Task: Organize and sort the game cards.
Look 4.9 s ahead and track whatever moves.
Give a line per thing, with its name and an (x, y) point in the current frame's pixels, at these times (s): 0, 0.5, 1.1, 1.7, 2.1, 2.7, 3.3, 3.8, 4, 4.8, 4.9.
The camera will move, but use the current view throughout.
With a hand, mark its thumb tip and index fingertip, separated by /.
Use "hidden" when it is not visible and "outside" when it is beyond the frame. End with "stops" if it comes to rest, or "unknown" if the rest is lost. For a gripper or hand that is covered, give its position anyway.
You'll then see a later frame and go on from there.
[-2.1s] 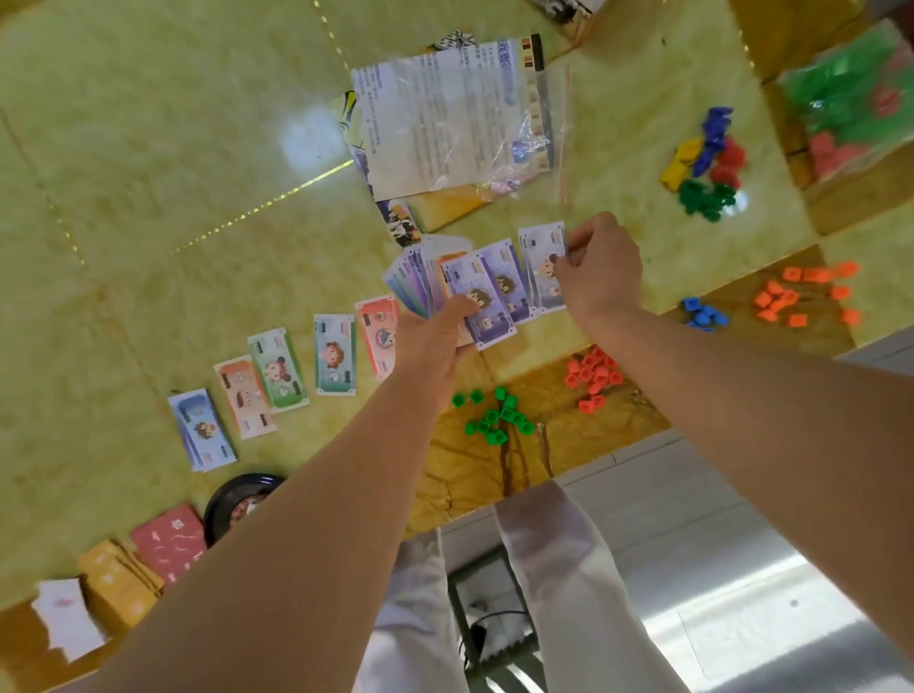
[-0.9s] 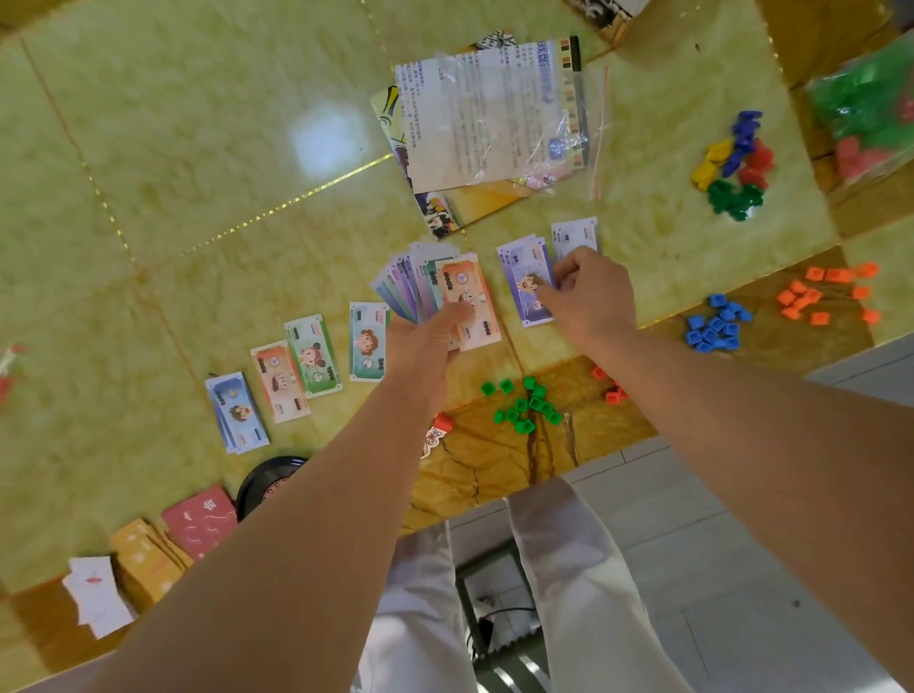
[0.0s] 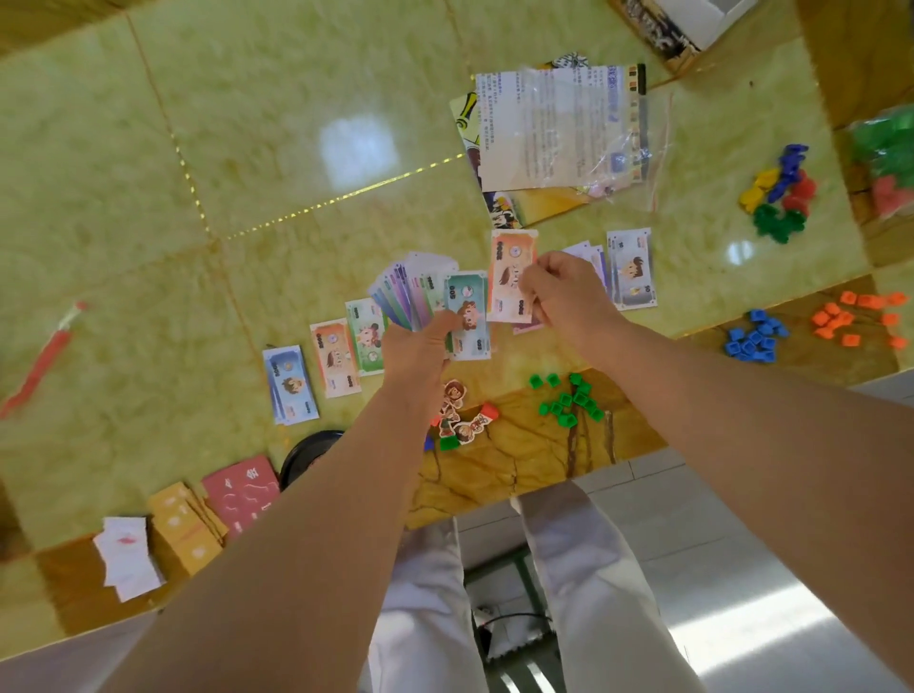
fanned stack of play money: (416, 293) (229, 363) (244, 347) (309, 324) (321, 326) (378, 326) (377, 348) (318, 373) (276, 380) (297, 329) (313, 328)
orange play banknote: (511, 276) (337, 355) hidden hidden hidden (322, 344) stops
teal play banknote: (467, 314) (282, 366) (303, 350) (421, 325) (419, 315) stops
green play banknote: hidden hidden (275, 352) (349, 337) (361, 337) (413, 348) (418, 372) (391, 385) (395, 347) hidden hidden
red play banknote: hidden hidden hidden hidden hidden hidden hidden (359, 387) (328, 391) (356, 337) (371, 338)
left hand: (476, 319)/(442, 320) (284, 374)/(265, 371) (299, 362)/(295, 350) (354, 341)/(347, 335) (371, 341)/(363, 331) (415, 346)/(419, 339) (402, 377)/(402, 356) (351, 395)/(344, 386) (318, 394)/(314, 384) (329, 346)/(333, 334) (342, 351)/(347, 337)
right hand: (522, 279)/(528, 287) (339, 357)/(350, 351) (299, 356)/(326, 358) (423, 324)/(437, 333) (402, 316)/(422, 313) (412, 321)/(423, 328) (412, 366)/(430, 358) (389, 383)/(395, 370) (392, 346)/(399, 333) (350, 349)/(362, 341) (368, 346)/(376, 339)

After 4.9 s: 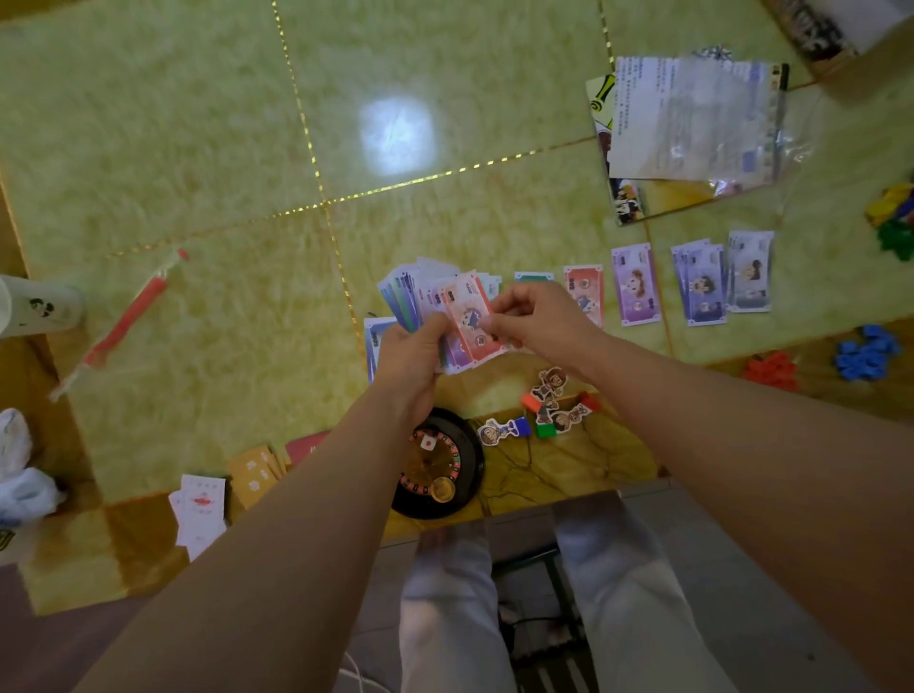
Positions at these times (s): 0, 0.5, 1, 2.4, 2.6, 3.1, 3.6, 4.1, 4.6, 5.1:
fanned stack of play money: (426, 300) (500, 300) (544, 282) (549, 261) (493, 273) (288, 352) (329, 326) (538, 278) (659, 253) (661, 250)
red play banknote: (473, 317) (592, 305) hidden (597, 309) stops
purple play banknote: hidden (531, 320) (582, 297) hidden hidden (634, 282) stops
blue play banknote: hidden hidden hidden (627, 260) (576, 264) (383, 350) (388, 350) stops
gray play banknote: hidden hidden hidden (575, 287) (527, 294) (326, 362) (373, 327) (622, 272) (755, 261) (767, 253)
indigo play banknote: hidden hidden hidden hidden hidden hidden hidden (574, 299) (698, 277) (701, 271)
left hand: (452, 327)/(457, 313) (529, 332)/(523, 319) (579, 305)/(575, 300) (584, 294)/(558, 286) (530, 303)/(515, 294) (333, 366)/(317, 363) (373, 340)/(365, 333) (583, 300)/(555, 294) (730, 267)/(657, 271) (728, 265)/(671, 269)
right hand: (481, 324)/(488, 318) (604, 304)/(618, 305) (596, 306)/(607, 304) (636, 269)/(633, 274) (591, 277)/(589, 287) (401, 352)/(405, 344) (365, 343)/(397, 354) (635, 288)/(631, 284) (754, 282)/(776, 266) (714, 269)/(718, 272)

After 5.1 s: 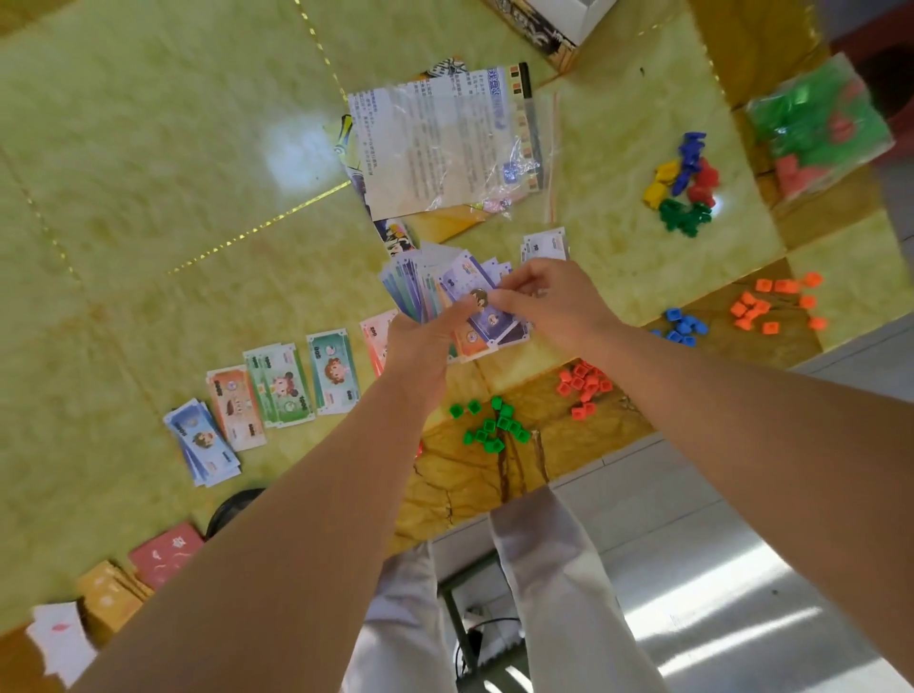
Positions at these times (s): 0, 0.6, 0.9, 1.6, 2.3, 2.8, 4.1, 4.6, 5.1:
fanned stack of play money: (430, 289) (357, 322) (284, 356) (382, 326) (367, 314) (238, 374) (187, 399) (232, 396) (228, 385)
indigo play banknote: (480, 299) (434, 314) (419, 331) (497, 302) (498, 295) stops
orange play banknote: hidden (407, 338) (337, 361) (432, 333) (440, 310) (342, 347) hidden hidden hidden
teal play banknote: hidden hidden hidden hidden (389, 337) (276, 394) (242, 412) (342, 368) (325, 360)
green play banknote: hidden hidden hidden hidden hidden hidden hidden (274, 415) (289, 396)
left hand: (486, 296)/(459, 299) (411, 345)/(387, 338) (325, 363)/(303, 361) (422, 336)/(395, 338) (408, 327)/(391, 330) (297, 384)/(265, 376) (232, 415)/(231, 403) (284, 409)/(256, 407) (278, 400)/(267, 391)
right hand: (489, 297)/(502, 293) (449, 312)/(450, 317) (427, 328)/(433, 338) (514, 297)/(520, 288) (443, 314)/(452, 313) (340, 354)/(344, 349) (259, 418)/(266, 404) (357, 378)/(374, 364) (306, 403)/(313, 402)

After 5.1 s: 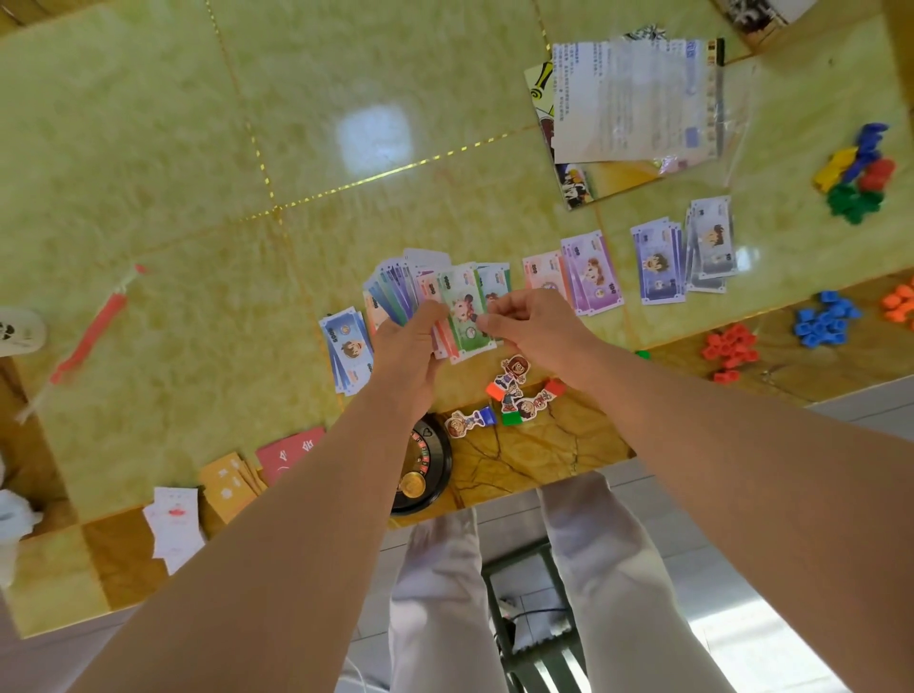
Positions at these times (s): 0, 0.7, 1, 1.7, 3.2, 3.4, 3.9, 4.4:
fanned stack of play money: (410, 290) (343, 306) (354, 305) (435, 271) (517, 240) (547, 220) (613, 202) (630, 204)
green play banknote: (467, 309) (445, 300) (440, 299) hidden (440, 293) stops
red play banknote: (436, 307) (389, 317) (403, 315) (531, 281) (554, 290) stops
purple play banknote: hidden hidden (370, 307) (470, 295) (594, 264) stops
gray play banknote: hidden hidden hidden hidden (561, 268) (597, 248) (696, 229) (714, 230)
indigo play banknote: hidden hidden hidden hidden hidden hidden (636, 241) (660, 240)
left hand: (450, 313)/(445, 301) (383, 319)/(367, 320) (399, 318)/(381, 313) (476, 292)/(458, 288) (572, 260)/(544, 268) (587, 240)/(579, 244) (640, 238)/(637, 227) (672, 233)/(642, 232)
right hand: (475, 321)/(482, 321) (460, 310)/(471, 304) (450, 297)/(466, 303) (542, 283)/(546, 284) (580, 269)/(591, 275) (599, 265)/(615, 268) (708, 236)/(709, 242) (691, 219)/(694, 230)

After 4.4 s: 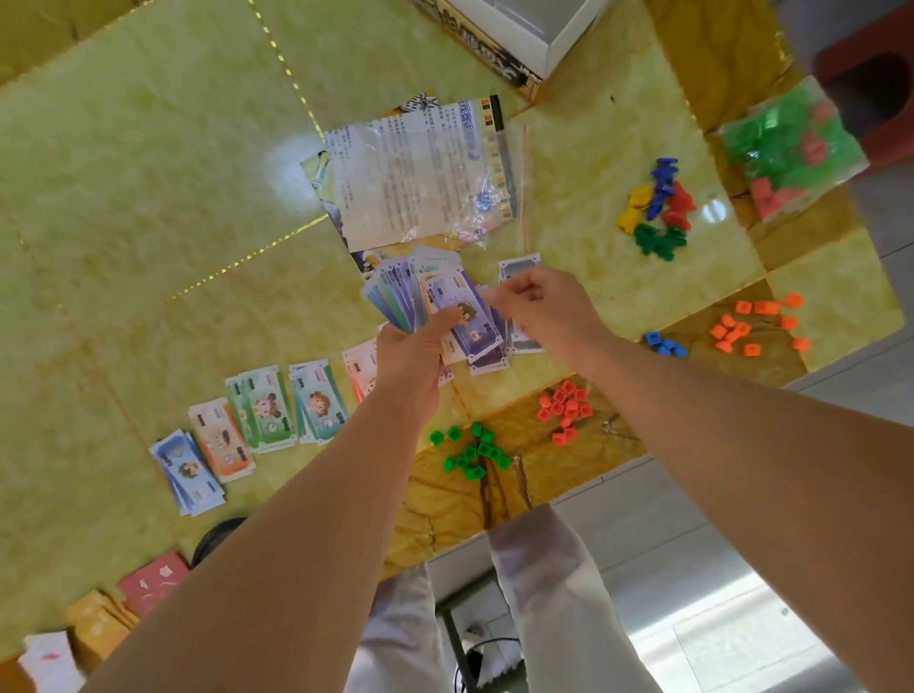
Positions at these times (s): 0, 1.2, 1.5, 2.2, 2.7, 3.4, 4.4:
fanned stack of play money: (417, 291) (363, 326) (343, 329) (200, 424) (89, 475) (125, 441) (202, 406)
orange play banknote: hidden (413, 340) (411, 339) (314, 382) (231, 416) hidden hidden
teal play banknote: hidden hidden hidden (240, 430) (128, 477) (178, 438) (297, 386)
green play banknote: hidden hidden hidden hidden hidden (195, 425) (280, 400)
left hand: (466, 312)/(437, 315) (410, 345)/(386, 345) (384, 348)/(370, 347) (255, 427)/(223, 428) (145, 478)/(127, 469) (170, 449)/(167, 436) (262, 421)/(244, 419)
right hand: (485, 294)/(499, 298) (431, 321)/(452, 323) (406, 351)/(426, 348) (314, 406)/(317, 394) (232, 430)/(229, 427) (191, 438)/(206, 436) (256, 422)/(280, 413)

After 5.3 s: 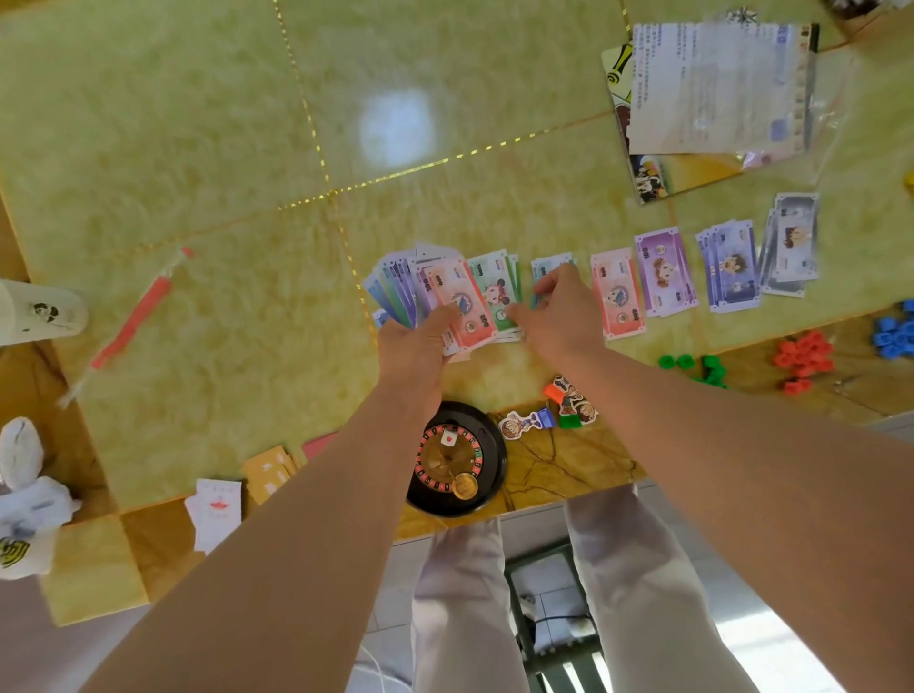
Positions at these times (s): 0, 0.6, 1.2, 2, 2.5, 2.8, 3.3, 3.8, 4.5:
fanned stack of play money: (421, 291) (495, 265) (536, 277) (571, 263) (584, 268) (616, 251) (611, 238) (373, 311) (311, 344)
red play banknote: (460, 303) (561, 270) (624, 289) hidden hidden hidden (625, 305) stops
purple play banknote: hidden (524, 285) (570, 294) (646, 278) (671, 277) stops
blue play banknote: hidden hidden hidden (626, 283) (658, 282) (709, 263) (764, 214) (463, 304) (369, 354)
gray play banknote: hidden hidden hidden hidden hidden hidden (647, 256) (414, 320) (355, 350)
left hand: (463, 316)/(450, 296) (531, 296)/(522, 287) (578, 301)/(543, 304) (606, 293)/(583, 286) (638, 295)/(596, 293) (658, 276)/(636, 276) (646, 275)/(622, 274) (422, 334)/(399, 335) (361, 371)/(354, 355)
right hand: (509, 299)/(537, 288) (572, 292)/(578, 290) (641, 305)/(660, 292) (661, 286)/(670, 286) (683, 270)/(695, 275) (682, 279)/(687, 280) (721, 253)/(730, 253) (475, 324)/(492, 313) (391, 328)/(412, 340)

